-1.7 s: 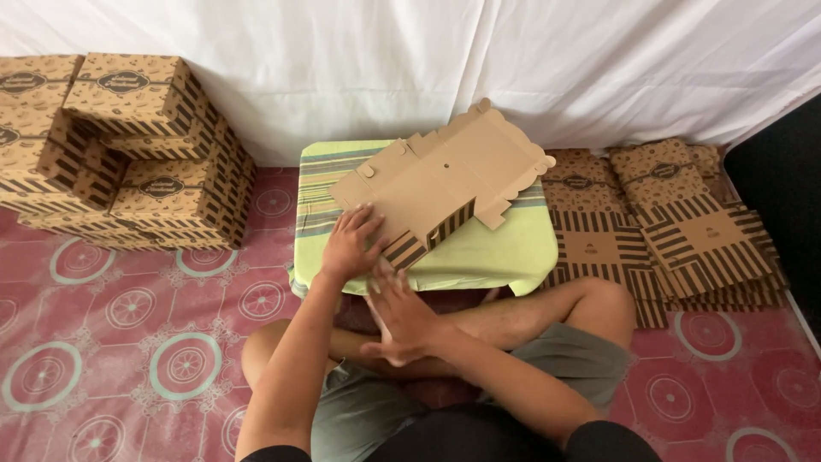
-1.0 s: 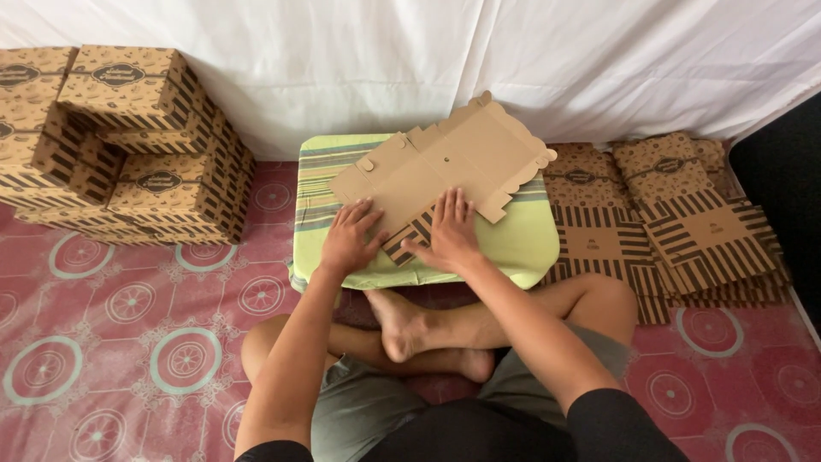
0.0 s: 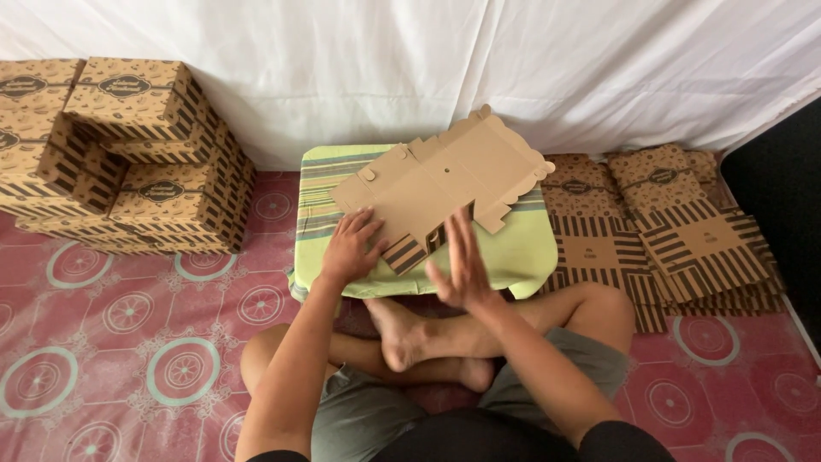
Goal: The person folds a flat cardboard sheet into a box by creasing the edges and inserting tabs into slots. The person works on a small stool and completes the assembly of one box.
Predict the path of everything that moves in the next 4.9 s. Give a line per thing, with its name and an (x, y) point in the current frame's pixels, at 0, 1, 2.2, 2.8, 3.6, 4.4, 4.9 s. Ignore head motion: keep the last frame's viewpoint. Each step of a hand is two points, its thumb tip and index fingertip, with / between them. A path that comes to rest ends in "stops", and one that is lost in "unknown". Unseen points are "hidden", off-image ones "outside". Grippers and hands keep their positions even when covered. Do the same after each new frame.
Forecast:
right hand: (428, 264)/(444, 214) (354, 336)/(380, 260) (366, 311)/(402, 238) (434, 238)/(458, 200) (356, 324)/(388, 246) (417, 224)/(455, 191) (367, 298)/(404, 232)

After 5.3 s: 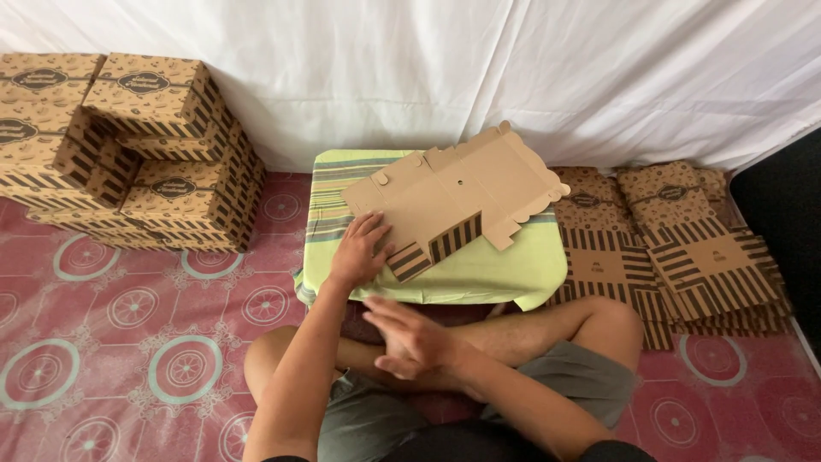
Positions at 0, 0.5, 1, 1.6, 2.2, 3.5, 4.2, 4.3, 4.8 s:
flat cardboard box blank: (453, 194) (451, 194) (453, 194) (455, 192) (435, 196) stops
left hand: (394, 247)/(390, 226) (394, 247)/(389, 226) (391, 245)/(387, 227) (419, 255)/(397, 220) (354, 230)/(352, 209) (427, 214)/(411, 193) stops
right hand: (372, 369)/(362, 314) (435, 224)/(470, 192) (367, 302)/(402, 241) (490, 269)/(508, 236) (469, 258)/(467, 240) (403, 275)/(434, 214) (407, 286)/(437, 216) (410, 286)/(434, 208) (403, 275)/(436, 214)

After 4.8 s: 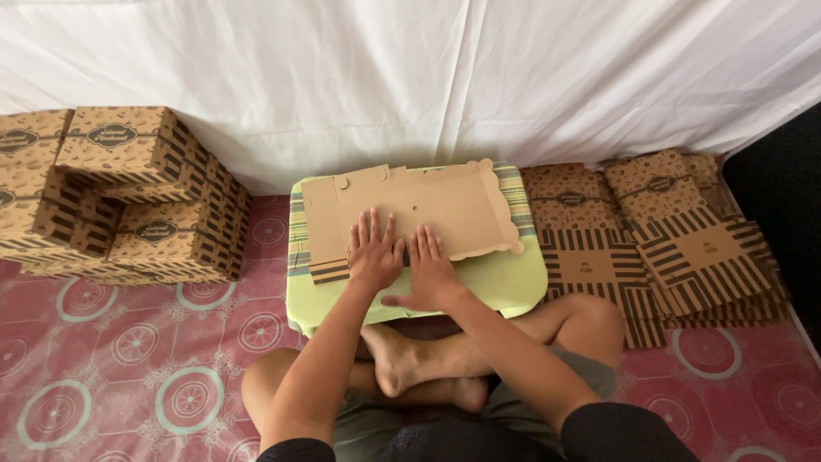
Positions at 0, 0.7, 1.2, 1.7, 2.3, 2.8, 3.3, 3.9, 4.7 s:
flat cardboard box blank: (407, 219) (407, 218) (407, 219) (407, 218) (407, 218) (407, 217) (407, 218) (407, 217) (381, 218)
left hand: (403, 240)/(391, 217) (404, 242)/(392, 218) (402, 241)/(392, 218) (402, 239)/(391, 216) (402, 241)/(391, 218) (403, 241)/(392, 218) (402, 245)/(390, 222) (436, 264)/(432, 250) (424, 237)/(407, 224)
right hand: (380, 308)/(412, 239) (378, 277)/(414, 237) (380, 266)/(418, 228) (376, 301)/(411, 251) (382, 310)/(415, 257) (377, 271)/(413, 237) (393, 312)/(409, 278) (451, 295)/(469, 258) (425, 278)/(443, 235)

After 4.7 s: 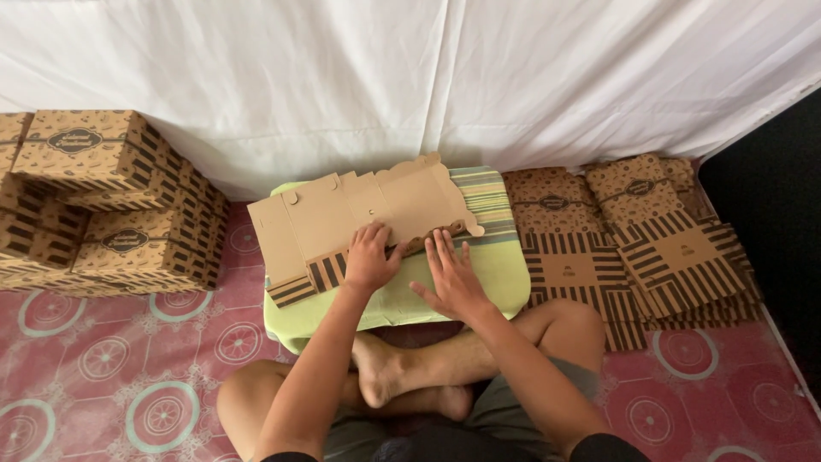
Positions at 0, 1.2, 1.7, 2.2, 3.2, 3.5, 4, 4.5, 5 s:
right hand: (408, 286)/(427, 242) (396, 265)/(424, 224) (399, 234)/(437, 206) (396, 238)/(433, 210) (377, 289)/(406, 250) (411, 231)/(454, 205) (383, 278)/(420, 239) (405, 270)/(446, 225) (385, 314)/(399, 264)

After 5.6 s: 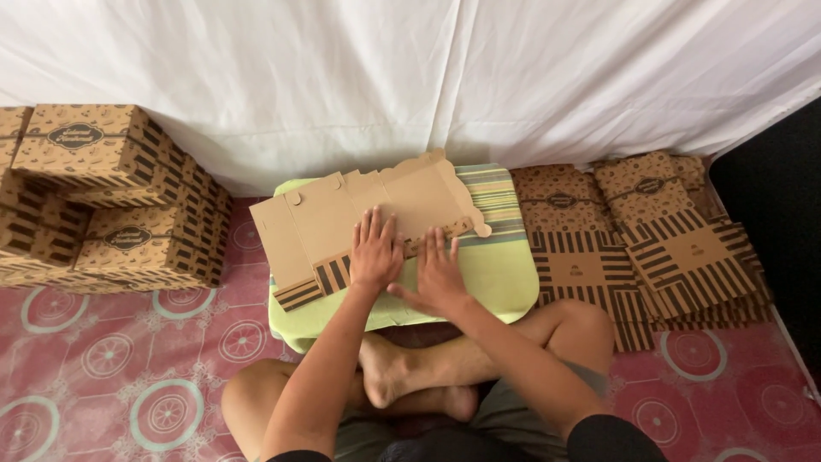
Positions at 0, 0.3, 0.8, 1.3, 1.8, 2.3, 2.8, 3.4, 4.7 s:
flat cardboard box blank: (366, 222) (368, 223) (379, 219) (400, 285) (397, 277) (384, 275) (385, 278) (377, 283) (367, 290)
left hand: (402, 235)/(394, 217) (402, 246)/(394, 230) (300, 295)/(284, 288) (455, 413)/(454, 384) (351, 376)/(339, 363) (394, 382)/(383, 355) (390, 316)/(390, 317) (405, 273)/(389, 255) (392, 272)/(382, 252)
right hand: (383, 287)/(422, 240) (392, 334)/(403, 286) (463, 372)/(463, 352) (472, 370)/(467, 355) (450, 360)/(454, 334) (524, 268)/(528, 248) (468, 325)/(472, 316) (451, 276)/(465, 251) (393, 346)/(392, 295)

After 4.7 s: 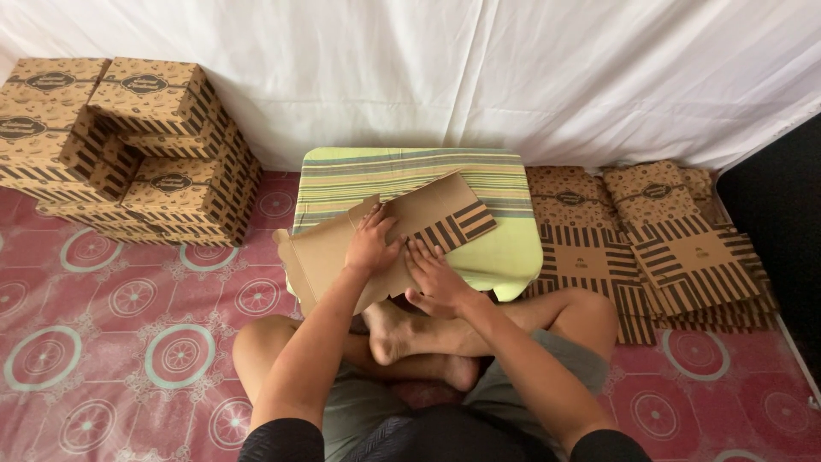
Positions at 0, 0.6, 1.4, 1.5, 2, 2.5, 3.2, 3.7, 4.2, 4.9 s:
right hand: (400, 294)/(403, 254) (457, 233)/(490, 203) (399, 293)/(403, 249) (405, 292)/(398, 255) (466, 229)/(500, 197) (419, 260)/(452, 221) (475, 255)/(458, 212) (444, 236)/(479, 203) (405, 291)/(409, 247) (446, 237)/(481, 204)

